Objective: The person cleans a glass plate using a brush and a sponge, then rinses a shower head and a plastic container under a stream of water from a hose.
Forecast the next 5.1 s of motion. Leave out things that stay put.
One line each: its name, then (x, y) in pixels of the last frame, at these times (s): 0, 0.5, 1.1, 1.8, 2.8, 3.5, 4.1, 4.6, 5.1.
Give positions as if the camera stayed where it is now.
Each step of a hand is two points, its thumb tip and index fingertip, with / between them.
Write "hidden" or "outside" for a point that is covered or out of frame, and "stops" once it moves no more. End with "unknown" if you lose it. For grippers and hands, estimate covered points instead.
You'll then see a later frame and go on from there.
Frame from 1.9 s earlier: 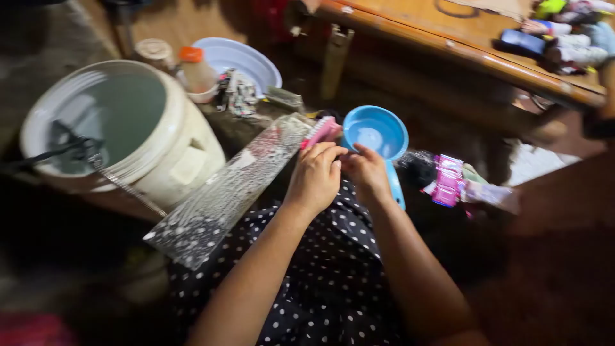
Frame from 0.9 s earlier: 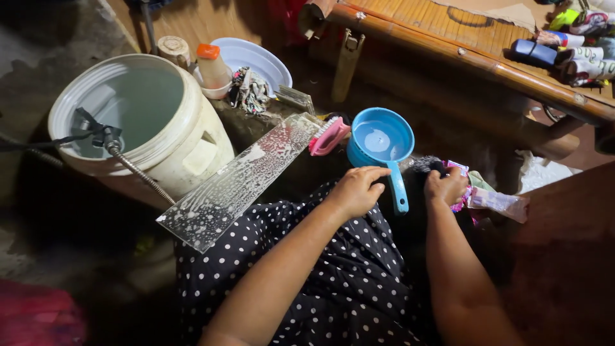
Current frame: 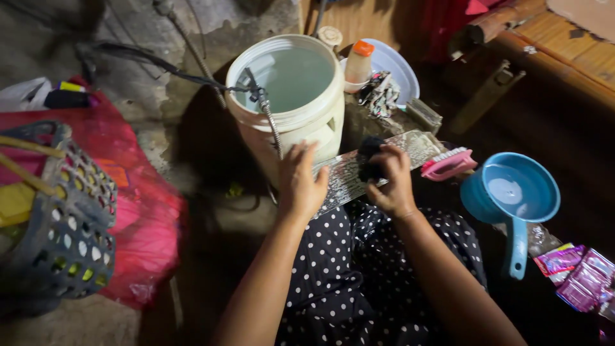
black sponge: (373, 160) (358, 153) (350, 137) (362, 132) (358, 133) (350, 137) (353, 140) (358, 135) (329, 150)
left hand: (324, 168)/(316, 142) (308, 176)/(303, 179) (308, 168)/(310, 168) (311, 168)/(312, 158) (310, 172)/(312, 162) (307, 172)/(310, 161) (308, 172)/(310, 161) (308, 171)/(310, 159) (309, 171)/(311, 169)
right hand: (371, 180)/(370, 166) (356, 171)/(366, 140) (350, 162)/(354, 135) (367, 148)/(377, 126) (354, 152)/(363, 132) (348, 159)/(352, 142) (349, 164)/(355, 146) (353, 155)/(358, 141) (337, 174)/(341, 150)

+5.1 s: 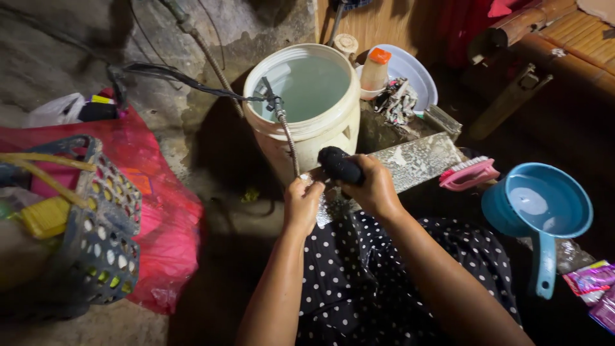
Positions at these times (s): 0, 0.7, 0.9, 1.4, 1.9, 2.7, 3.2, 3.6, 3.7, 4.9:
long rectangular glass plate: (384, 173) (387, 174) (377, 178) (377, 179) (385, 170) (382, 174) (386, 170) (375, 179) (371, 179) (362, 169)
black sponge: (341, 165) (305, 179) (362, 153) (403, 144) (317, 161) (301, 164) (307, 168) (374, 151) (365, 153) (471, 155)
left hand: (321, 182)/(322, 180) (321, 202)/(322, 182) (319, 197)/(319, 172) (309, 185)/(307, 171) (320, 191)/(308, 191) (320, 193)/(314, 174) (320, 189)/(317, 181) (311, 186)/(307, 169) (309, 184)/(306, 168) (309, 174)/(291, 161)
right hand: (349, 185)/(353, 161) (324, 193)/(318, 168) (363, 169)/(367, 148) (393, 161)/(401, 147) (329, 182)/(325, 156) (316, 180)/(308, 156) (326, 187)/(320, 162) (375, 168)/(380, 153) (369, 175)/(372, 157) (458, 167)/(451, 156)

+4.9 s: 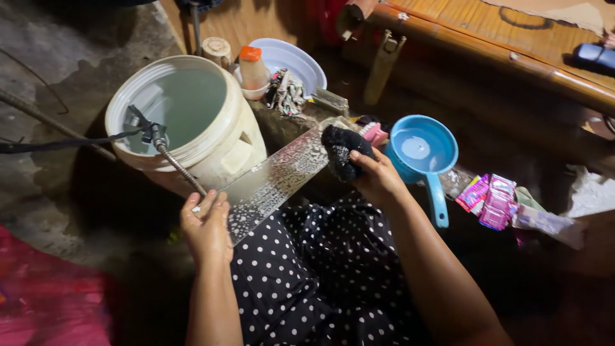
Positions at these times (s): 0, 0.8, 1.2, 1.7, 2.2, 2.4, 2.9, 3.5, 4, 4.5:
long rectangular glass plate: (276, 179) (292, 181) (292, 181) (292, 181) (292, 181) (292, 181) (292, 181) (293, 190) stops
black sponge: (346, 151) (505, 176) (475, 182) (473, 195) stops
pink scrub brush: (373, 135) (373, 135) (373, 135) (373, 135) (373, 135) (373, 135) (373, 135) (374, 149) (307, 156) (293, 166)
left hand: (220, 205)/(198, 196) (257, 189)/(235, 177) (407, 194)/(409, 174) (449, 208)/(467, 193) (441, 208)/(454, 188) (409, 196)/(415, 172) (253, 201)/(239, 178) (235, 212)/(215, 201) (237, 215)/(224, 212) (239, 217)/(238, 206)
right hand: (355, 153)/(349, 143) (505, 178)/(489, 169) (476, 187)/(461, 181) (477, 192)/(459, 190) (495, 189)/(482, 200) (489, 162)/(491, 170) (334, 168)/(336, 170) (368, 152)/(366, 162) (324, 172)/(318, 162) (305, 184)/(304, 154)

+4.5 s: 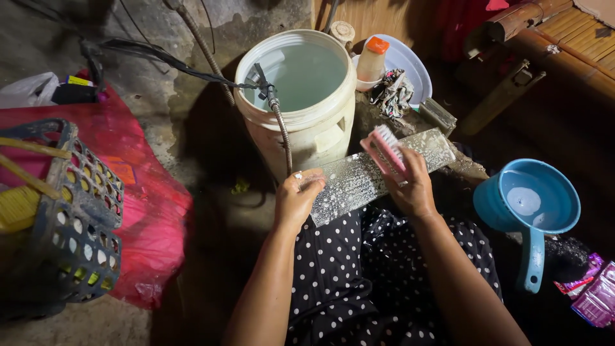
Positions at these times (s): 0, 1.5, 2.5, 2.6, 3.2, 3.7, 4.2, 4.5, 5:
pink scrub brush: (386, 154) (371, 172) (381, 161) (372, 170) (377, 166) (369, 169) (376, 168) (373, 169) (366, 172)
right hand: (386, 176)/(398, 147) (376, 199)/(380, 162) (382, 193)/(385, 157) (375, 199)/(375, 161) (380, 190)/(381, 156) (375, 194)/(374, 159) (387, 171)/(385, 171) (377, 196)/(380, 162) (370, 197)/(375, 163)

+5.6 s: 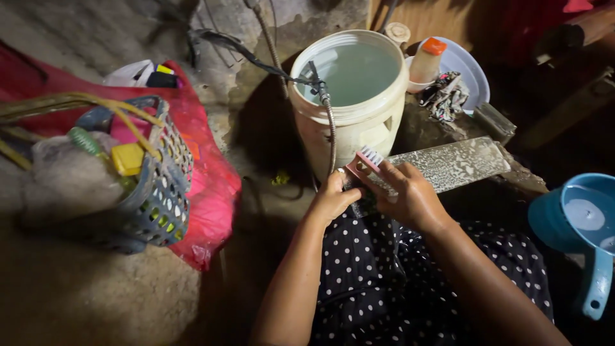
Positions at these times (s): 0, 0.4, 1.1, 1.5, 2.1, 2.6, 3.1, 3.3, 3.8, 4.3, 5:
left hand: (362, 192)/(364, 172) (360, 193)/(356, 168) (361, 193)/(359, 169) (363, 196)/(362, 169) (361, 195)/(356, 179) (359, 193)/(353, 172) (359, 192)/(344, 166) (362, 195)/(352, 172) (362, 194)/(359, 167) stops
right hand: (381, 202)/(381, 161) (377, 196)/(378, 160) (374, 204)/(383, 165) (381, 203)/(379, 165) (387, 195)/(374, 164) (384, 191)/(371, 169) (377, 183)/(369, 168) (373, 187)/(365, 167) (383, 183)/(387, 162) (375, 198)/(384, 162) (373, 199)/(378, 164)

